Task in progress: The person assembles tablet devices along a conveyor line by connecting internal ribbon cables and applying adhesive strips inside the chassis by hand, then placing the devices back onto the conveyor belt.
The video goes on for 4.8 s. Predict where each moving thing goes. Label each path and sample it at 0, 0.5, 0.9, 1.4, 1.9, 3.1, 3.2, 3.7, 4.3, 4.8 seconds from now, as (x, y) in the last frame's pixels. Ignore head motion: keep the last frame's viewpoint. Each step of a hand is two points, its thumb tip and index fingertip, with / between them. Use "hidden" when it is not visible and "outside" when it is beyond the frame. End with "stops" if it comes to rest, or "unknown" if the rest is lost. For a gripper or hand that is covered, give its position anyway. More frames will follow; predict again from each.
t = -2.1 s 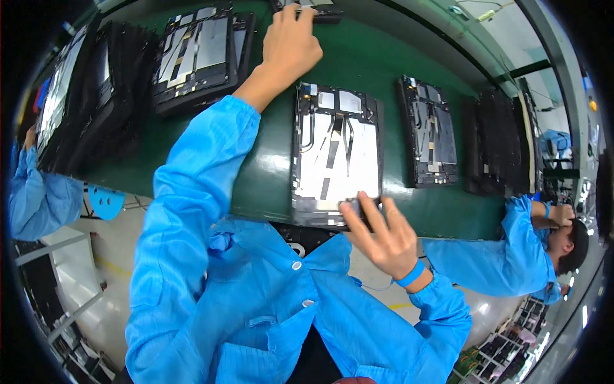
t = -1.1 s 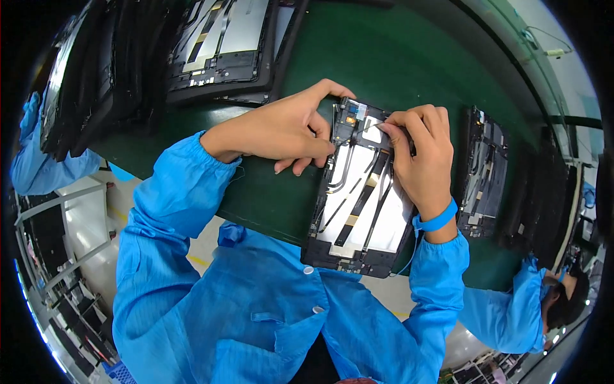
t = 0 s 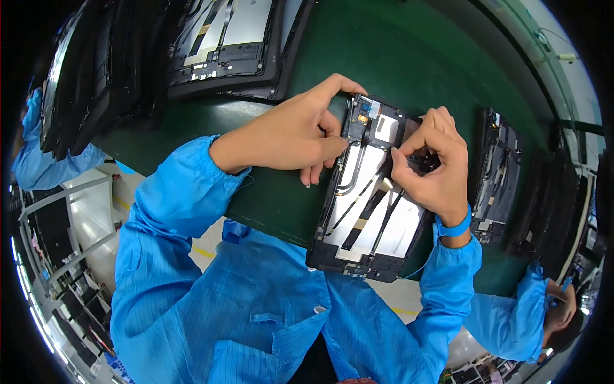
open tablet chassis with ribbon cables: (372, 188) (371, 188) (358, 193) (367, 200) (369, 202) (372, 198) (373, 197) (368, 198) (367, 198) (361, 201)
left hand: (341, 146)/(360, 95) (330, 155)/(345, 145) (332, 166)/(336, 145) (349, 144)/(357, 125) (364, 171)/(398, 139) (366, 211)/(373, 199) (368, 223)/(368, 213) (383, 214)/(404, 195) (381, 213)/(405, 188) (369, 216)/(393, 188)
right hand: (400, 157)/(410, 154) (397, 169)/(410, 167) (384, 167)/(398, 170) (416, 172)/(425, 176) (410, 182)/(422, 190) (416, 189)/(425, 196) (417, 189)/(425, 195) (416, 186)/(428, 176) (414, 184)/(424, 175) (409, 187)/(421, 176)

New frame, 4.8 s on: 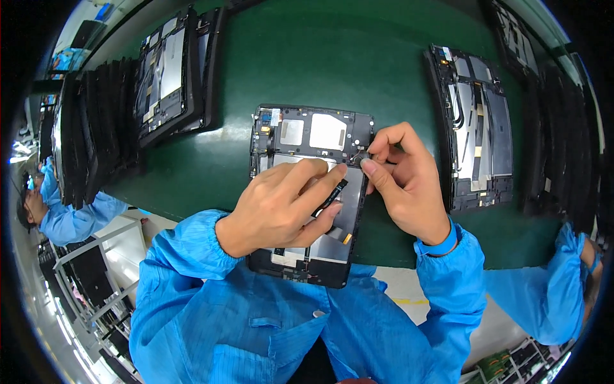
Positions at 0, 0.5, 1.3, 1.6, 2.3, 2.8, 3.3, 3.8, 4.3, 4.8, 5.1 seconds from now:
left hand: (326, 205)/(340, 170) (330, 203)/(342, 169) (331, 203)/(344, 169) (330, 200)/(342, 168) (330, 204)/(329, 178) (331, 198)/(345, 170) (331, 195)/(344, 169) (333, 196)/(347, 168) (338, 196)/(351, 169) (338, 197)/(350, 170) (336, 199)/(345, 168)
right hand: (363, 164)/(370, 148) (365, 166)/(378, 143) (371, 164)/(390, 146) (373, 160)/(390, 145) (337, 126)/(340, 111) (333, 126)/(340, 107) (368, 163)/(351, 121) (367, 167)/(357, 127) stops

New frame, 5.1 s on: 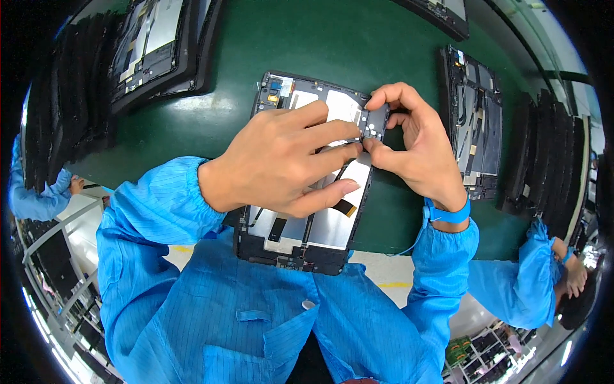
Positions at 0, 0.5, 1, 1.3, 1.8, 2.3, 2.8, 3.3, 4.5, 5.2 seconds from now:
open tablet chassis with ribbon cables: (311, 171) (302, 178) (293, 181) (290, 184) (291, 183) (295, 180) (296, 177) (298, 178) (308, 174) (303, 179)
left hand: (337, 181)/(351, 149) (228, 219)/(246, 169) (238, 247)/(248, 208) (238, 247)/(249, 209) (249, 233)/(242, 208) (249, 200)/(248, 171) (244, 204)/(248, 173) (252, 179)/(248, 157) (261, 247)/(279, 195) (239, 89)/(254, 55)
right hand: (368, 147)/(368, 109) (380, 133)/(385, 83) (291, 186)/(276, 180) (287, 191)/(277, 183) (276, 171)/(268, 166) (282, 157)/(273, 145) (279, 151)/(270, 139) (289, 137)/(272, 124) (298, 115)/(276, 95) (294, 106)/(270, 79)

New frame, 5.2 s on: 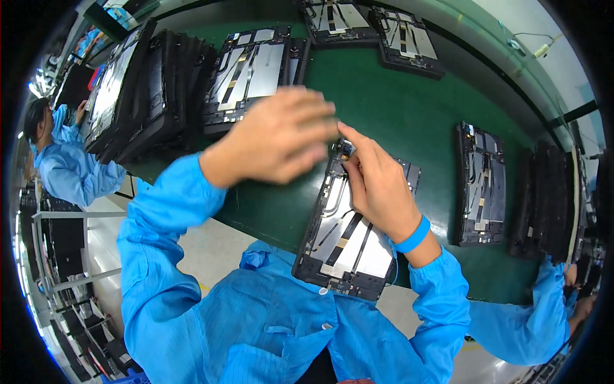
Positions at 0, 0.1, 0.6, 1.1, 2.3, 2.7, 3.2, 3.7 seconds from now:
open tablet chassis with ribbon cables: (357, 221) (356, 221) (354, 221) (361, 222) (451, 61) stops
open tablet chassis with ribbon cables: (407, 41) (407, 41) (407, 41) (407, 41) (407, 41) (388, 19) (409, 17) (431, 20)
left hand: (319, 146)/(332, 124) (310, 93)/(311, 82) (283, 88)/(283, 77) (316, 299)/(314, 203) (374, 53)/(363, 21) (335, 41)/(312, 23) (324, 37)/(311, 41) (318, 61)/(311, 53)
right hand: (355, 166)/(343, 143) (352, 166)/(342, 136) (367, 165)/(366, 140) (386, 275)/(410, 236) (416, 118)/(435, 99) (384, 65)/(406, 55) (377, 63)/(398, 53) (417, 89)/(422, 77)

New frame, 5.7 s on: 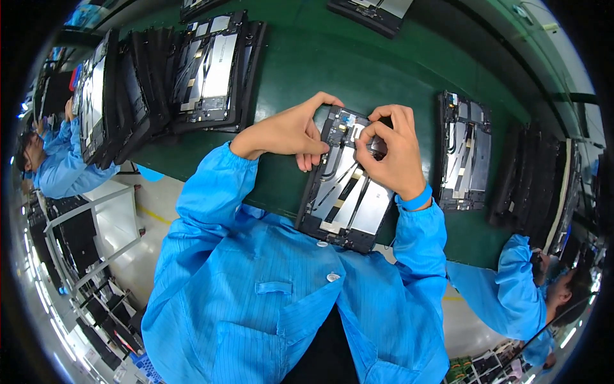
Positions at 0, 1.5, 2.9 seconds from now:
left hand: (329, 149)/(338, 112) (327, 150)/(337, 109) (340, 153)/(336, 134)
right hand: (362, 143)/(369, 139) (364, 158)/(369, 155) (380, 163)/(385, 157)

